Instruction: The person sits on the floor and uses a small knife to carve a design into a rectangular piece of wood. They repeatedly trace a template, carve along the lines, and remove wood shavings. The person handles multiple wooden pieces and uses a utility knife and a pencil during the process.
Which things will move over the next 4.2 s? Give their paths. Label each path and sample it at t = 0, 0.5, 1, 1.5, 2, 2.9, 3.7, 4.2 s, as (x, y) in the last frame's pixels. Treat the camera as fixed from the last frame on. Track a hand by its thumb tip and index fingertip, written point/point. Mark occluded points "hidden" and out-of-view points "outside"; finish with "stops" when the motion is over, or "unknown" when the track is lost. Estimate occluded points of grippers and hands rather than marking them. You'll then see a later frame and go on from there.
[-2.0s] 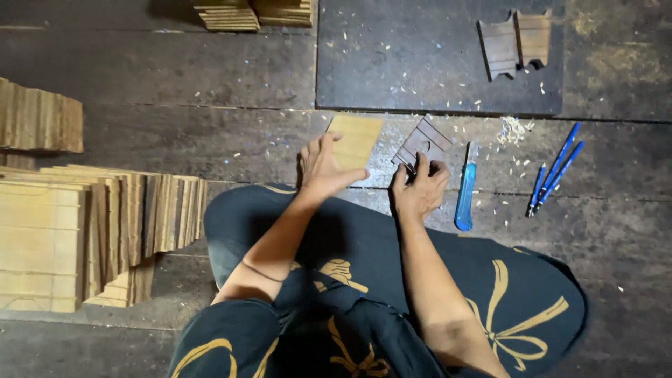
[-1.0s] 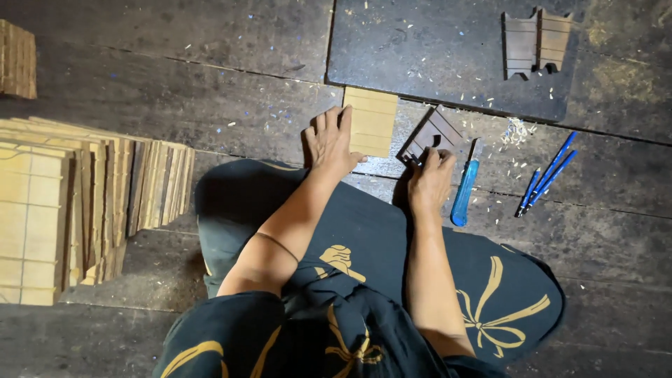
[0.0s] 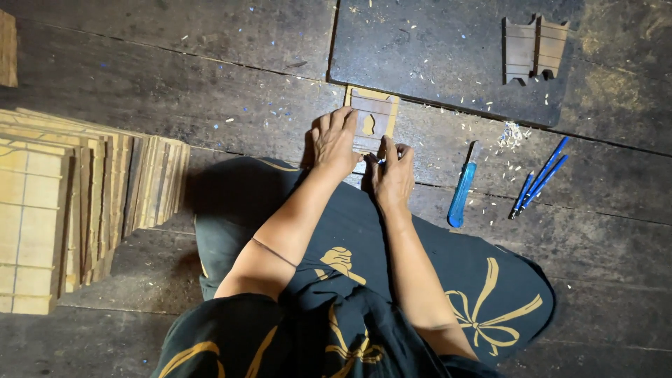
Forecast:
blue pencil: (378, 161) (377, 159) (427, 139) (408, 118) (411, 149) (392, 187) (364, 168) (349, 157)
left hand: (360, 158)/(355, 113) (361, 152)/(357, 111) (367, 151)/(364, 114) (368, 151)/(363, 114) (368, 151)/(363, 114) (366, 138)/(365, 115) (356, 90)/(390, 23) (362, 102)/(397, 19)
right hand: (371, 160)/(385, 138) (372, 155)/(386, 137) (429, 126)/(425, 127) (403, 115)/(402, 109) (402, 142)/(406, 142) (383, 183)/(382, 178) (352, 123)/(350, 110) (351, 175)/(346, 161)

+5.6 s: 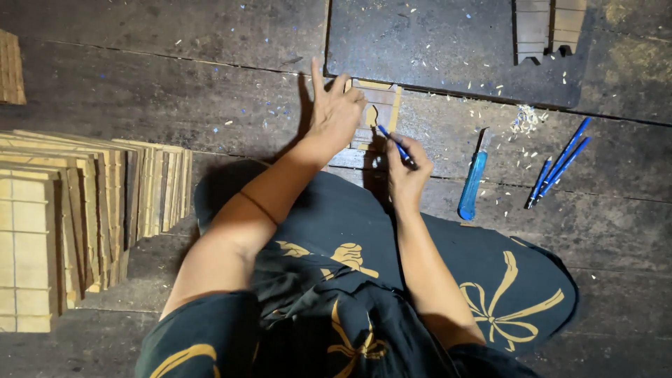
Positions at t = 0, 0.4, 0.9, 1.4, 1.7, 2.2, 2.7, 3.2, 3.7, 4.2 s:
blue pencil: (396, 146) (384, 128) (382, 131) (386, 127) (387, 133) (391, 121) (391, 132) (377, 115) hidden hidden
left hand: (351, 119)/(358, 109) (356, 140)/(362, 103) (351, 138)/(362, 103) (353, 138)/(362, 102) (347, 134)/(362, 103) (347, 134)/(364, 105) (358, 138)/(362, 103) (352, 134)/(363, 102) (351, 118)/(365, 103) (352, 116)/(364, 108)
right hand: (391, 143)/(391, 137) (380, 124)/(378, 119) (377, 129)/(375, 123) (381, 126)/(378, 122) (380, 130)/(378, 128) (382, 121)/(379, 121) (385, 133)/(381, 127) (366, 131)/(366, 124) (360, 124)/(359, 128) (354, 125)/(355, 127)

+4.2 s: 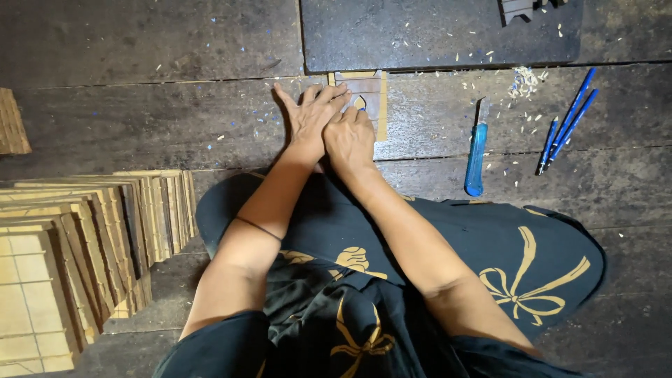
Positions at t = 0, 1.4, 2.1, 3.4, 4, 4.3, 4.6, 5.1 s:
blue pencil: hidden hidden (362, 81) (362, 163) (362, 173) (356, 161) (358, 156) (388, 171)
left hand: (337, 112)/(348, 102) (337, 119)/(348, 102) (347, 130)/(347, 99) stops
right hand: (341, 121)/(342, 123) (341, 105)/(342, 107) (355, 89)/(356, 87) (361, 161)/(356, 155) (357, 170)/(350, 163) (356, 165)/(351, 157) (363, 163)/(357, 155) (382, 164)/(377, 158)

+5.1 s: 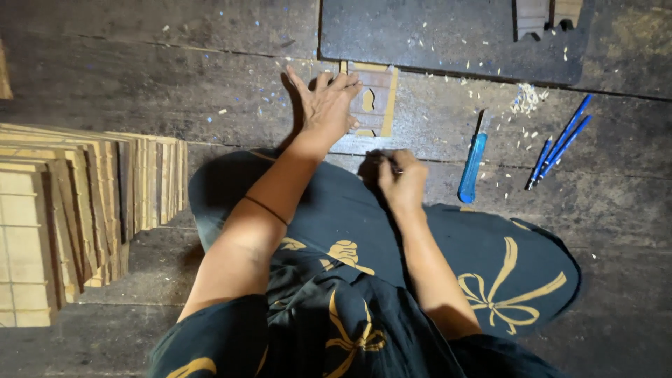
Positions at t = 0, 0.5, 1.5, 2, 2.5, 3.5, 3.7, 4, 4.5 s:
dark wooden template with central cutout: (369, 100) (369, 100) (370, 99) (370, 100) (369, 102) (371, 99) (372, 97) (407, 120) (434, 133)
blue pencil: (394, 167) (383, 78) (417, 70) (411, 89) (393, 168) (382, 153) (405, 150) (443, 171) (446, 192)
left hand: (356, 128)/(361, 88) (354, 124)/(361, 88) (354, 121)/(362, 87) (352, 121)/(360, 88) (351, 92)/(353, 96) (346, 60)/outside (343, 71)/outside (343, 92)/(332, 56) (396, 125)/(368, 68)
right hand: (389, 159)/(384, 153) (376, 74)/(379, 70) (407, 71)/(408, 66) (407, 84)/(409, 80) (385, 164)/(385, 159) (347, 164)/(346, 154) (359, 136)/(368, 103) (404, 147)/(408, 138) (418, 153)/(430, 142)

